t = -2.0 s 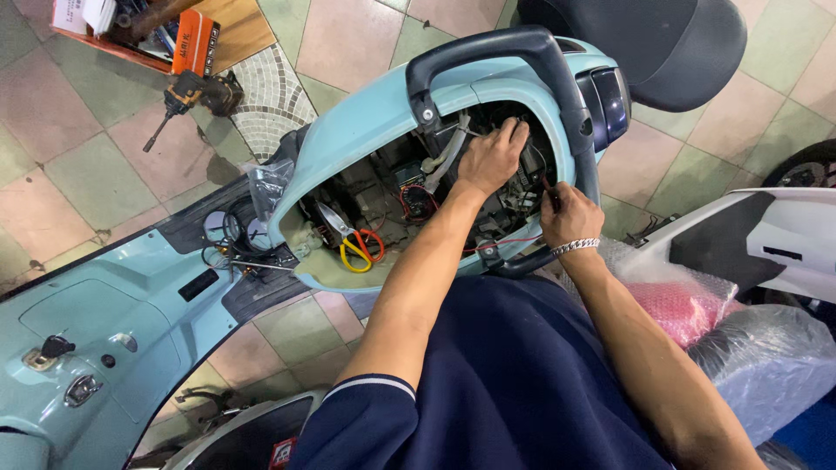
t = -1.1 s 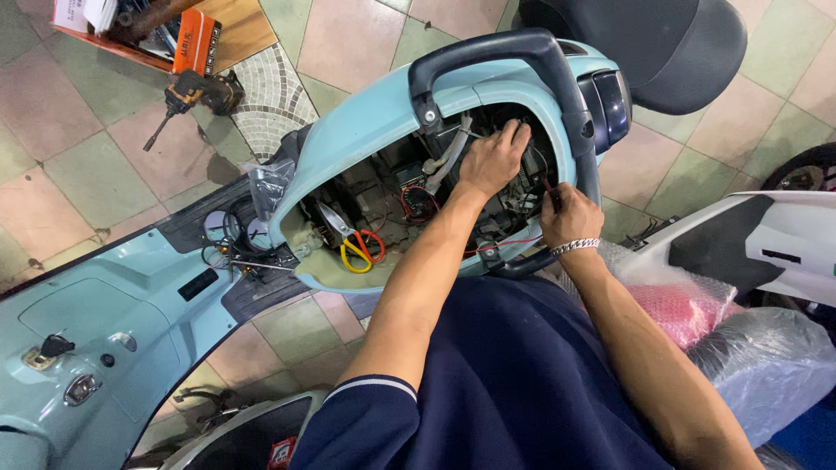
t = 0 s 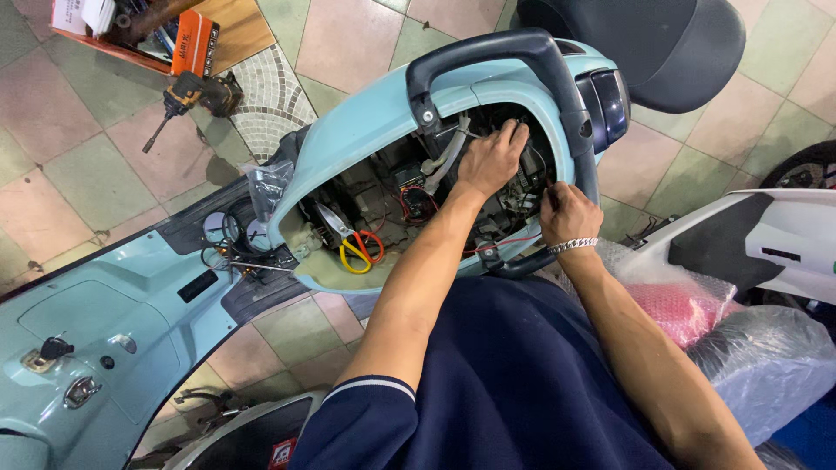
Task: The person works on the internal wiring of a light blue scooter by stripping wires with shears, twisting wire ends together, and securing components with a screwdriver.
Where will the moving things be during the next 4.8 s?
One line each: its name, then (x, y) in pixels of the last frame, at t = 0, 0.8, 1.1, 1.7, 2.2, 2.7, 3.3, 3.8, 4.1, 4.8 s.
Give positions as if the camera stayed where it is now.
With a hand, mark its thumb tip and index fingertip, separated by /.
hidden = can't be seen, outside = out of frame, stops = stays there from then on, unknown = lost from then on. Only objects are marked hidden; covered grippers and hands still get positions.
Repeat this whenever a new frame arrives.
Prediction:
red multimeter probe: (547, 187) (546, 184) (550, 190) (391, 244) (290, 294) (290, 294) hidden hidden hidden hidden
left hand: (512, 142)/(520, 124) (512, 141)/(519, 124) (510, 143)/(520, 125) (413, 259)/(416, 246) (269, 281)/(279, 284) (317, 315)/(323, 309) (365, 390)/(363, 381) (250, 469)/(247, 455) outside outside
right hand: (546, 188)/(551, 193) (546, 189)/(552, 191) (547, 188)/(553, 191) (420, 262)/(417, 237) (361, 309)/(350, 279) (417, 302)/(411, 281) (402, 362)/(389, 348) outside outside outside

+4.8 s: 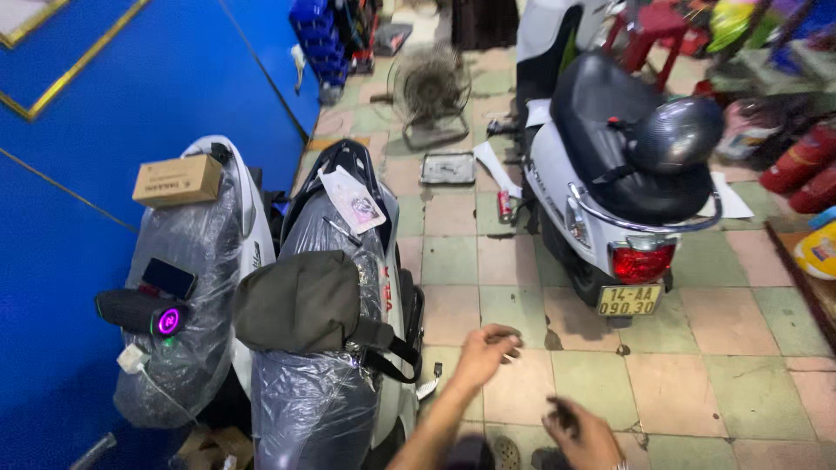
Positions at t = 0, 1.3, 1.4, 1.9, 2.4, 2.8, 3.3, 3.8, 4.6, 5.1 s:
left hand: (513, 340)/(517, 334) (419, 86)/(421, 90) (409, 72)/(413, 76) (426, 48)/(429, 55) (507, 86)/(511, 94) (495, 202)/(494, 211) (511, 426)/(512, 432) outside outside outside
right hand: (545, 416)/(549, 395) (430, 84)/(428, 83) (420, 55)/(421, 55) (422, 41)/(431, 44) (483, 79)/(500, 88) (480, 185)/(482, 199) (498, 401)/(501, 424) outside outside outside

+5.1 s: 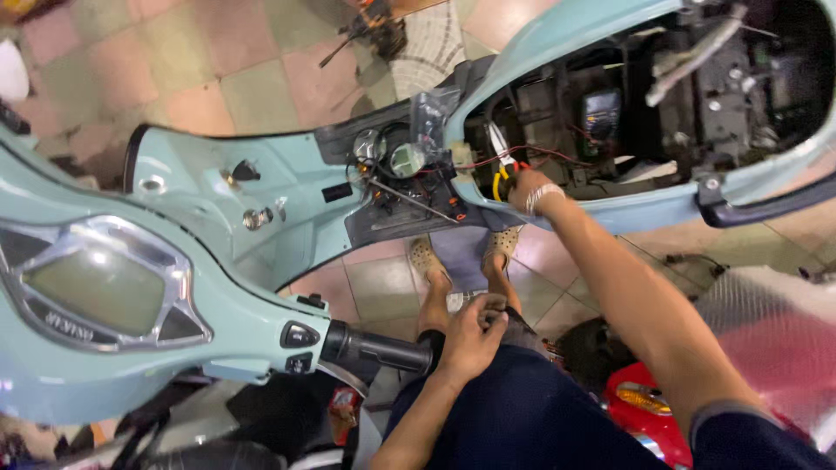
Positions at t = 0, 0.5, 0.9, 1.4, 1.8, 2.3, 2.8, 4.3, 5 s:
shears with yellow and orange handles: (504, 163) (504, 163) (488, 160) (504, 319) (458, 360) (334, 388) (127, 383) outside outside
left hand: (503, 314)/(500, 298) (486, 324)/(481, 313) (507, 321)/(501, 308) (470, 293)/(498, 301) (427, 347)/(441, 343) (279, 389)/(291, 374) (76, 359)/(95, 352) outside outside
right hand: (510, 189)/(518, 186) (492, 190)/(504, 184) (488, 179)/(495, 163) (515, 341)/(513, 319) (455, 347)/(469, 369) (338, 404)/(339, 376) (117, 391)/(138, 396) outside outside

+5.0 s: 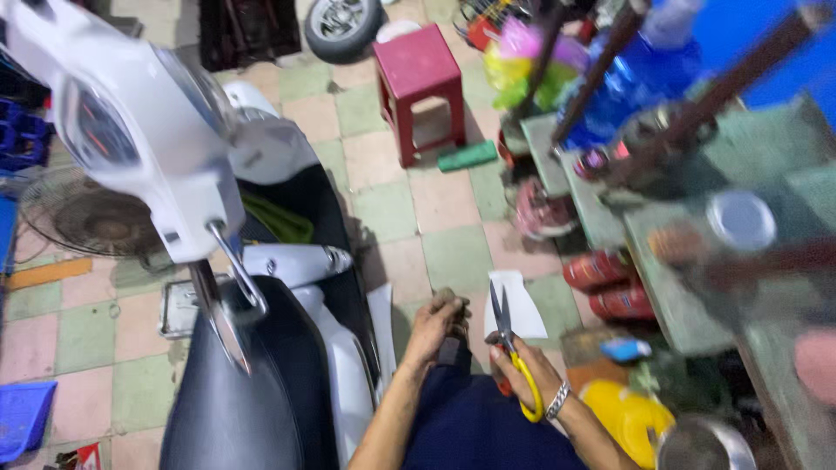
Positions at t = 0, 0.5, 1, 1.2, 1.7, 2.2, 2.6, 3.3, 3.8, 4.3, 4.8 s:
shears with yellow and orange handles: (511, 350) (445, 131) outside outside outside outside outside outside outside outside outside
left hand: (458, 301)/(467, 304) (360, 50)/(369, 51) outside outside outside outside outside outside outside outside outside
right hand: (492, 349)/(490, 340) (429, 126)/(435, 134) outside outside outside outside outside outside outside outside outside

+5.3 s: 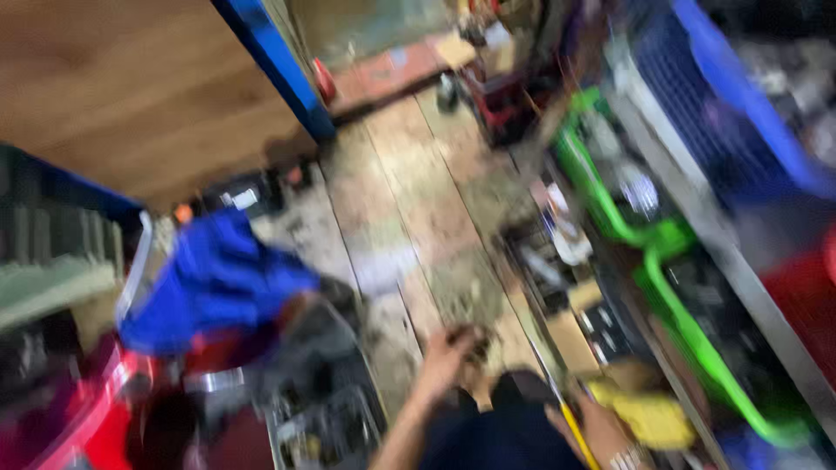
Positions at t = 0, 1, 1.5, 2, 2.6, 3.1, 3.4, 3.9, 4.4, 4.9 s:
shears with yellow and orange handles: (562, 407) (484, 232) (461, 225) (460, 217) (459, 209) (382, 57) (439, 206) outside outside outside
short thin black wire: hidden hidden hidden (452, 226) (440, 169) (369, 30) (432, 137) (496, 414) outside outside
left hand: (471, 337)/(477, 337) (371, 89)/(379, 93) (406, 165)/(410, 171) (454, 229)/(451, 227) (445, 167)/(440, 173) (383, 23)/(376, 34) (427, 125)/(417, 133) (500, 400)/(498, 398) outside outside
right hand: (550, 407)/(563, 389) (465, 223)/(483, 233) (447, 216)/(463, 229) (440, 280)/(450, 291) (441, 203)/(453, 210) (364, 40)/(388, 52) (441, 176)/(452, 197) outside outside outside

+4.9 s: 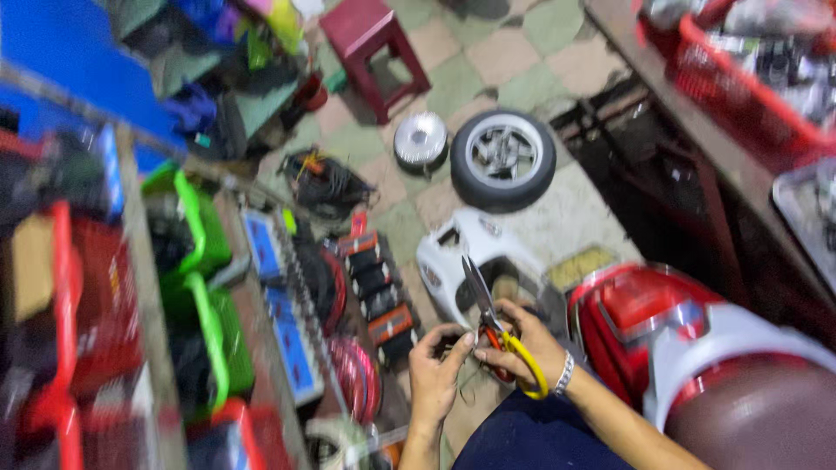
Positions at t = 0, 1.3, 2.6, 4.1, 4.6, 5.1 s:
shears with yellow and orange handles: (498, 332) outside outside outside outside outside
short thin black wire: (468, 366) outside outside outside outside outside
left hand: (470, 337)/(467, 331) outside outside outside outside outside
right hand: (481, 355)/(484, 319) outside outside outside outside outside

